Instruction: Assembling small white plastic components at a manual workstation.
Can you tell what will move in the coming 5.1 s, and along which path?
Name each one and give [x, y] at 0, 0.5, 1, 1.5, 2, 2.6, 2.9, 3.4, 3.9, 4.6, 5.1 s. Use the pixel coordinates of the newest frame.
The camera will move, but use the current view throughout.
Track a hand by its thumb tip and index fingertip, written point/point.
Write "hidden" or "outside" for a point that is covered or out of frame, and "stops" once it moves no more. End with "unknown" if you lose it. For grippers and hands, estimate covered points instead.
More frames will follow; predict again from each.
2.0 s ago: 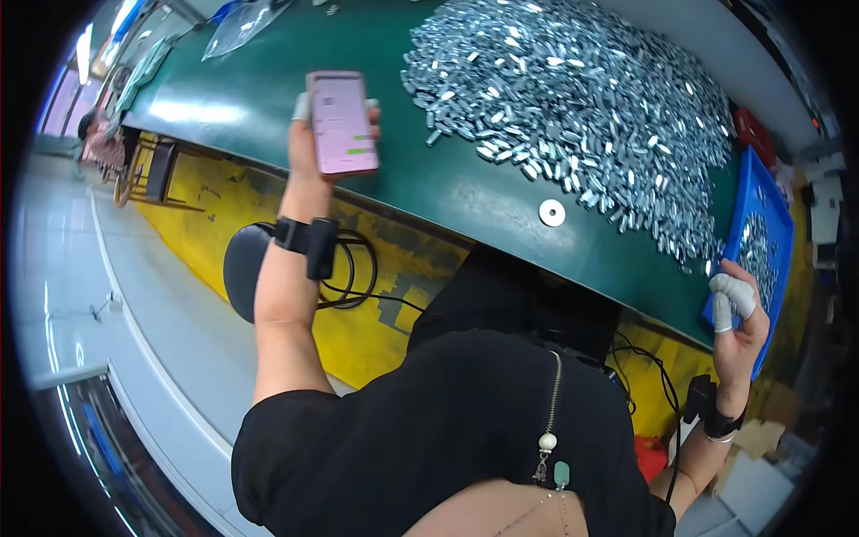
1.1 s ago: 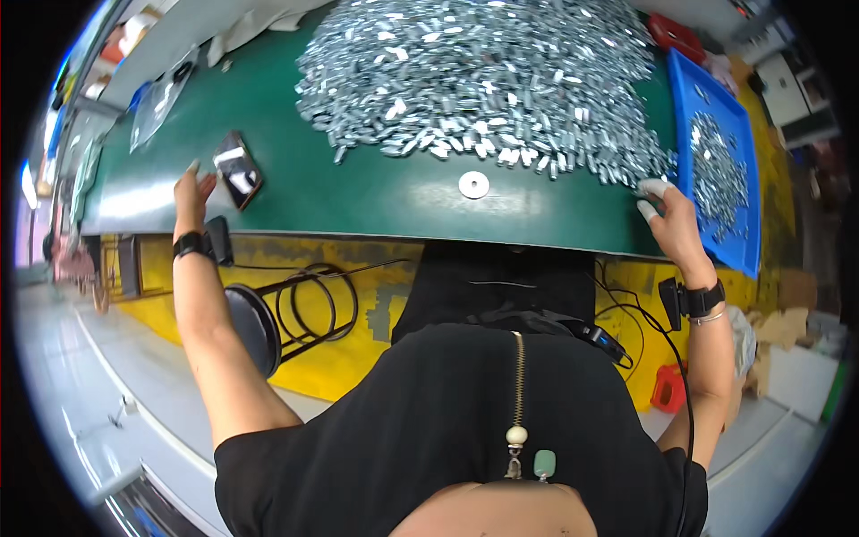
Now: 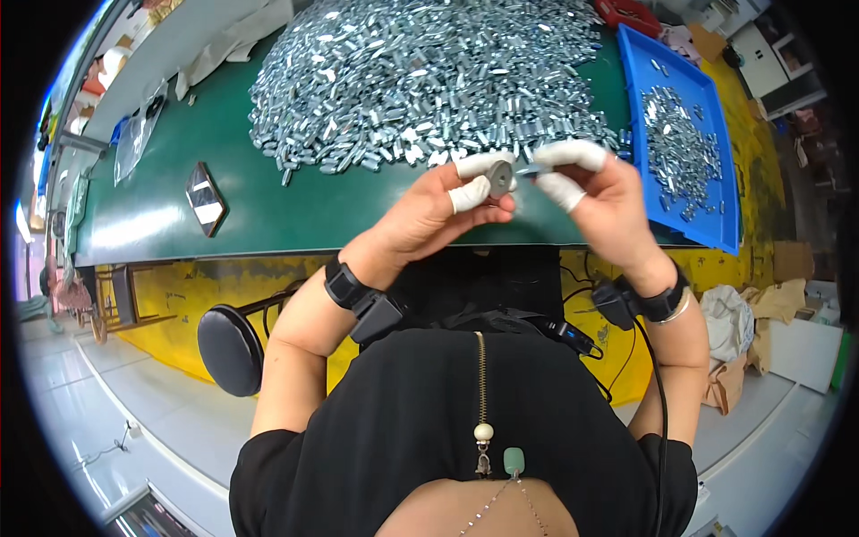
round metal ring gauge: [499, 177] [520, 172] [521, 171] [512, 168] [511, 180] [524, 169] [461, 143] [466, 165] [520, 176] stops
small silver metal pin: hidden hidden hidden hidden hidden hidden hidden [604, 151] [534, 172] [525, 171] [524, 169]
left hand: [487, 184]/[508, 169] [520, 200]/[518, 142] [519, 202]/[518, 140] [510, 195]/[509, 137] [505, 198]/[507, 156] [516, 188]/[528, 146] [459, 152]/[468, 123] [468, 171]/[483, 152] [514, 171]/[544, 170] [518, 199]/[529, 142] [517, 196]/[524, 136]
right hand: [553, 174]/[546, 154] [546, 179]/[545, 162] [544, 172]/[543, 161] [538, 169]/[536, 156] [530, 165]/[526, 162] [534, 166]/[532, 172] [647, 151]/[650, 147] [618, 160]/[615, 146] [542, 179]/[541, 155] [538, 179]/[539, 159] [535, 171]/[533, 160]

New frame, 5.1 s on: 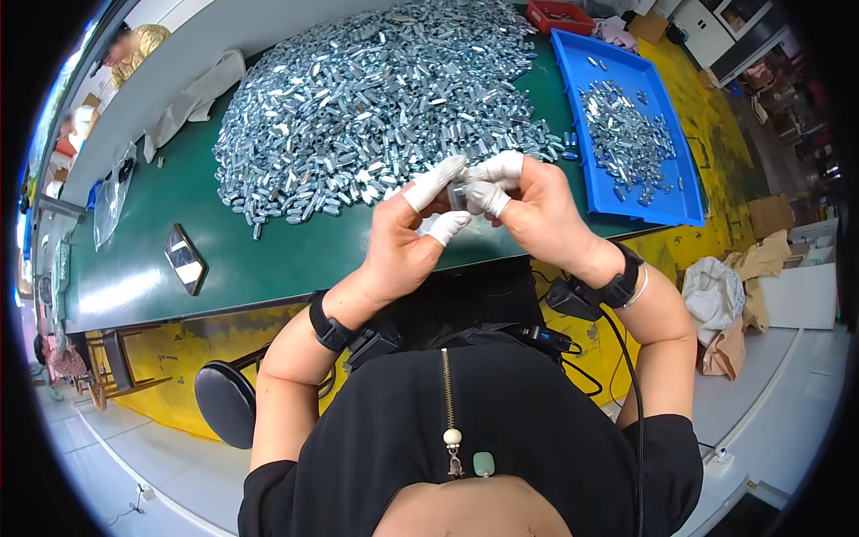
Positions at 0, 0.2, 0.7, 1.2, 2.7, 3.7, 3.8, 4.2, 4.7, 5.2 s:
round metal ring gauge: [456, 197] [460, 193] [391, 178] [421, 191] [445, 187] [371, 164] [376, 166] [395, 179] [409, 178] [447, 188]
small silver metal pin: hidden hidden hidden [526, 148] [460, 185] hidden hidden hidden hidden hidden
small silver metal pin: hidden hidden hidden hidden hidden hidden hidden hidden [540, 132] [453, 170]
left hand: [462, 218]/[459, 161] [462, 212]/[463, 159] [393, 182]/[398, 158] [418, 188]/[436, 177] [464, 212]/[466, 156] [378, 168]/[378, 141] [384, 171]/[384, 143] [399, 191]/[399, 160] [417, 187]/[418, 159] [440, 177]/[461, 183]
right hand: [474, 191]/[472, 181] [474, 189]/[469, 187] [598, 154]/[595, 142] [529, 162]/[521, 145] [471, 184]/[472, 173] [597, 137]/[597, 124] [591, 136]/[590, 123] [577, 138]/[572, 135] [546, 141]/[548, 131] [460, 176]/[456, 166]

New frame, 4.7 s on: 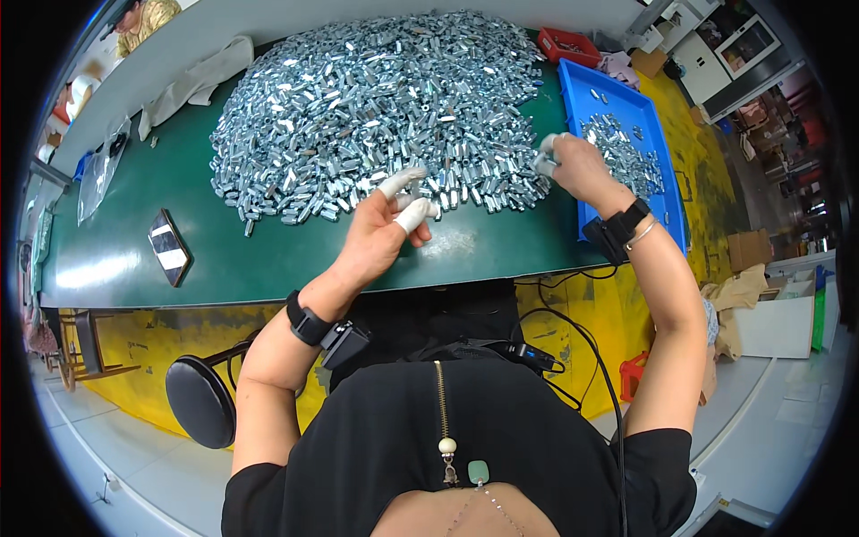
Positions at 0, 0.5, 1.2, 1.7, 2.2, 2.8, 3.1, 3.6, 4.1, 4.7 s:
round metal ring gauge: [416, 192] [450, 205] [451, 204] [457, 204] [461, 210] [399, 184] [415, 201] [461, 204] [454, 211] [471, 204]
small silver metal pin: [541, 158] [458, 188] [460, 203] [467, 204] [469, 204] hidden hidden hidden hidden hidden
small silver metal pin: hidden hidden hidden hidden hidden hidden [547, 156] [474, 202] [464, 211] [487, 211]
left hand: [425, 202]/[425, 173] [446, 194]/[463, 202] [461, 227]/[460, 173] [465, 228]/[468, 176] [469, 231]/[468, 173] [405, 186]/[406, 169] [420, 206]/[422, 184] [451, 197]/[476, 209] [446, 207]/[475, 204] [457, 192]/[473, 185]
right hand: [546, 168]/[549, 158] [465, 195]/[461, 185] [476, 201]/[471, 190] [475, 208]/[473, 205] [476, 208]/[473, 205] [588, 168]/[587, 160] [555, 165]/[550, 154] [483, 208]/[477, 192] [481, 213]/[473, 202] [499, 207]/[500, 204]

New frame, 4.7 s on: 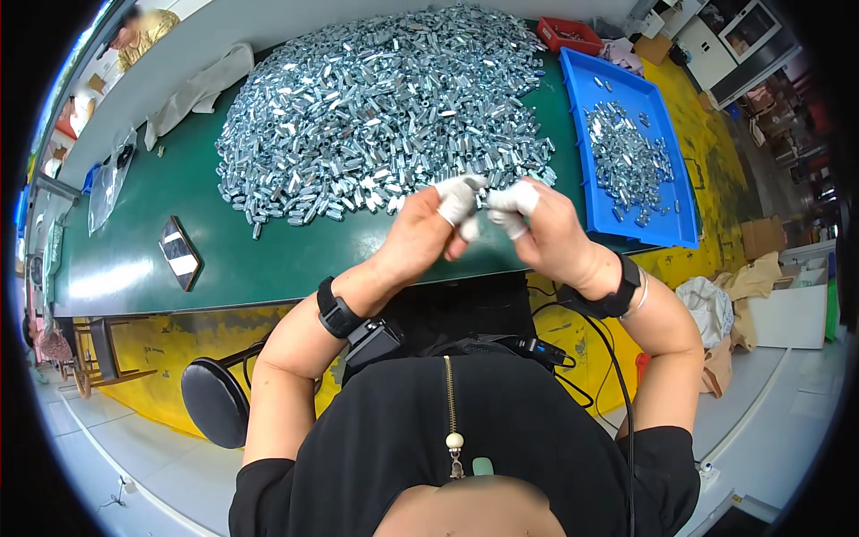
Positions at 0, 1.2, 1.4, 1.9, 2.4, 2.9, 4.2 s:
round metal ring gauge: [474, 197] [459, 198] [457, 201] [475, 203] [406, 179] [461, 205] [399, 174]
small silver metal pin: [489, 204] [470, 197] [467, 199] [483, 201] hidden hidden hidden
left hand: [458, 186]/[475, 179] [457, 202]/[478, 188] [467, 216]/[473, 176] [478, 221]/[484, 176] [413, 185]/[414, 160] [456, 197]/[466, 186] [400, 172]/[409, 159]
right hand: [501, 199]/[502, 196] [490, 199]/[481, 183] [489, 203]/[481, 189] [487, 206]/[486, 206] [573, 164]/[574, 152] [512, 183]/[504, 165] [608, 161]/[610, 152]

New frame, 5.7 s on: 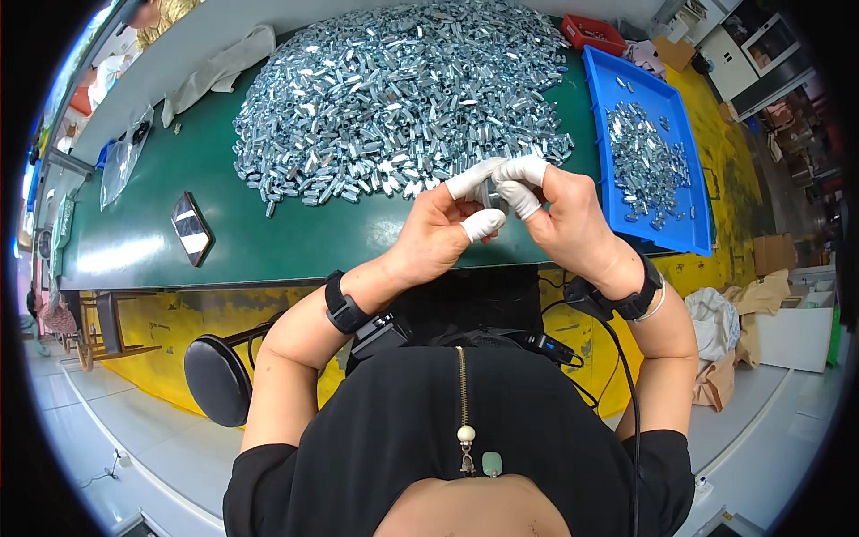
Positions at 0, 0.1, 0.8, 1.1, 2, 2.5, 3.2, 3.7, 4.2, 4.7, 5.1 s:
round metal ring gauge: [487, 193] [484, 195] [494, 185] [427, 174] [492, 204] [487, 196] [484, 196] [479, 191] [440, 161] [445, 178] [495, 198]
small silver metal pin: hidden hidden hidden hidden [498, 189] [495, 193] [492, 190] [487, 188] [589, 164] hidden hidden
small silver metal pin: hidden hidden hidden hidden hidden hidden hidden hidden hidden [555, 184] [508, 196]
left hand: [497, 217]/[501, 161] [496, 218]/[500, 162] [491, 201]/[504, 166] [439, 181]/[442, 160] [487, 195]/[509, 199] [494, 213]/[501, 175] [493, 221]/[494, 167] [487, 212]/[489, 163] [448, 171]/[459, 151] [453, 185]/[460, 167] [480, 192]/[512, 197]
right hand: [506, 189]/[502, 175] [505, 188]/[500, 171] [514, 196]/[511, 181] [614, 160]/[615, 147] [516, 201]/[502, 181] [510, 194]/[506, 179] [501, 192]/[499, 181] [501, 191]/[496, 187] [595, 174]/[594, 161] [556, 189]/[554, 175] [519, 205]/[515, 185]

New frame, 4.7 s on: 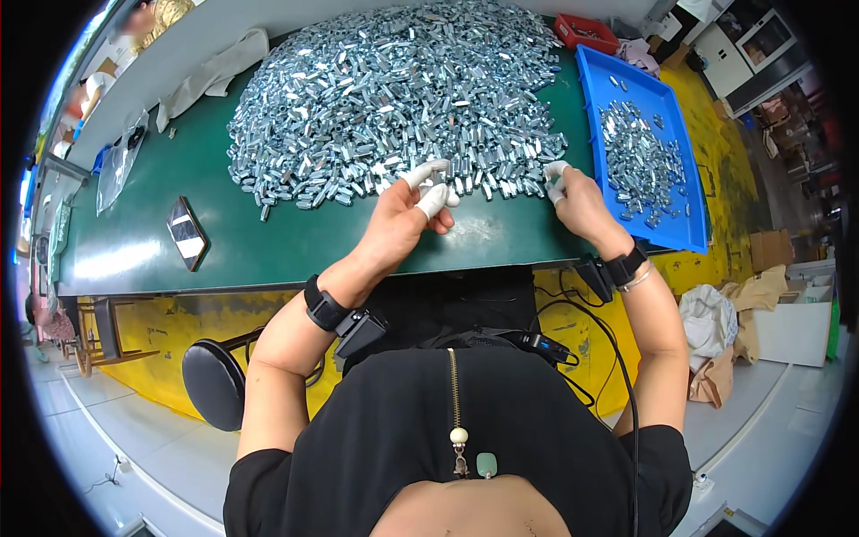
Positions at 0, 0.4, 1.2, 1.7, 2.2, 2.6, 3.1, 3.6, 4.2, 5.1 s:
round metal ring gauge: [438, 180] [487, 199] [490, 202] [420, 166] [461, 195] [482, 197] [492, 198] [427, 177] [480, 203] [446, 175]
small silver metal pin: [549, 184] [501, 196] [498, 198] hidden hidden hidden hidden hidden hidden hidden
small silver metal pin: hidden hidden hidden hidden [522, 172] [494, 199] [503, 198] hidden hidden hidden
small silver metal pin: hidden hidden hidden hidden hidden hidden hidden hidden [491, 196] [556, 188]
left hand: [446, 187]/[452, 169] [472, 193]/[505, 198] [489, 206]/[499, 179] [430, 172]/[432, 154] [459, 187]/[473, 186] [486, 206]/[502, 192] [497, 210]/[508, 184] [427, 175]/[441, 168] [470, 193]/[494, 203] [445, 177]/[458, 163]
right hand: [549, 189]/[547, 174] [512, 206]/[507, 186] [500, 206]/[499, 199] [601, 170]/[603, 162] [533, 182]/[526, 163] [511, 205]/[505, 192] [511, 210]/[511, 201] [614, 171]/[616, 161] [501, 208]/[497, 188] [566, 190]/[568, 186]

